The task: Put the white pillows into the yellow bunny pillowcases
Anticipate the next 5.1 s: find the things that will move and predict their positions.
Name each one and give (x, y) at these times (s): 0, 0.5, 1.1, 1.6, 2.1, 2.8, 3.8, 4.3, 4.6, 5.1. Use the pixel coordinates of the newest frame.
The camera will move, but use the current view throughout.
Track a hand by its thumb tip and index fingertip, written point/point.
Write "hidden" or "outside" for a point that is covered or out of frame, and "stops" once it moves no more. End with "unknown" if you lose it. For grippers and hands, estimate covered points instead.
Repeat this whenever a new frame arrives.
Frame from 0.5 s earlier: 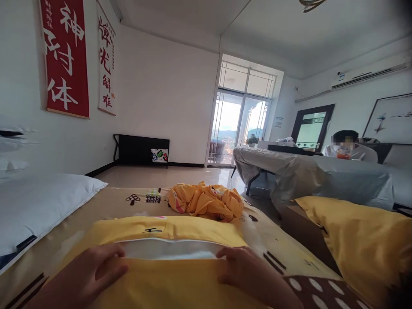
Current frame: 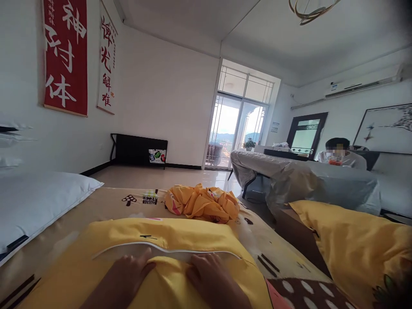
yellow bunny pillowcase: (164, 273) (165, 268) (175, 261) (174, 261) (171, 261) (175, 260) (200, 278) (167, 273) (169, 267) (169, 267)
white pillow: (164, 254) (168, 247) (177, 241) (177, 242) (177, 248) (181, 241) (200, 246) (177, 250) (175, 249) (175, 246)
left hand: (151, 259)/(149, 268) (121, 268)/(120, 271) (125, 241)/(131, 238) (138, 256)/(144, 243) (134, 259)/(137, 249) (139, 248)/(140, 244) (190, 261)/(193, 262) (209, 275)/(212, 281) (223, 263)/(221, 271) (235, 268)/(236, 265)
right hand: (191, 268)/(190, 275) (225, 272)/(228, 276) (225, 247)/(228, 259) (222, 264)/(217, 260) (220, 265)/(219, 270) (224, 257)/(225, 268) (234, 262)/(224, 261) (247, 265)/(241, 271) (250, 261)/(242, 265) (238, 255)/(242, 263)

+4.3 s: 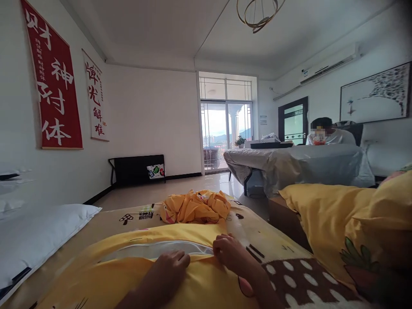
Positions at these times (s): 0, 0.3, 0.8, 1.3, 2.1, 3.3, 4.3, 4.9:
yellow bunny pillowcase: (145, 270) (147, 265) (152, 268) (152, 272) (151, 265) (153, 260) (154, 252) (151, 257)
white pillow: (154, 251) (153, 249) (158, 249) (160, 249) (162, 243) (160, 243) (161, 241) (149, 245)
left hand: (181, 266)/(186, 271) (194, 254)/(195, 262) (209, 257)/(213, 256) (212, 253)/(211, 258) (212, 232)/(213, 242) (213, 237)/(213, 246) (215, 236)/(211, 245) (200, 234)/(200, 239)
right hand: (220, 253)/(214, 259) (221, 249)/(215, 254) (216, 247)/(221, 253) (219, 244)/(219, 249) unknown

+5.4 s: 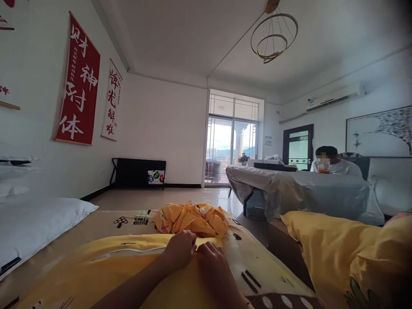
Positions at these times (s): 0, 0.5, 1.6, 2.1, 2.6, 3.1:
yellow bunny pillowcase: (138, 268) (132, 278) (163, 281) (143, 285) (134, 290) (131, 294)
white pillow: (138, 251) (141, 251) (178, 254) (165, 256) (112, 255) (102, 262)
left hand: (193, 245)/(194, 249) (190, 249)/(191, 254) (164, 247)/(159, 256) (144, 250)/(147, 259) (141, 258)/(144, 268) (140, 258)/(138, 273)
right hand: (206, 258)/(197, 254) (201, 259)/(194, 254) (207, 253)/(204, 259) (195, 247)/(191, 245) (152, 263)/(147, 268) (153, 263)/(147, 270)

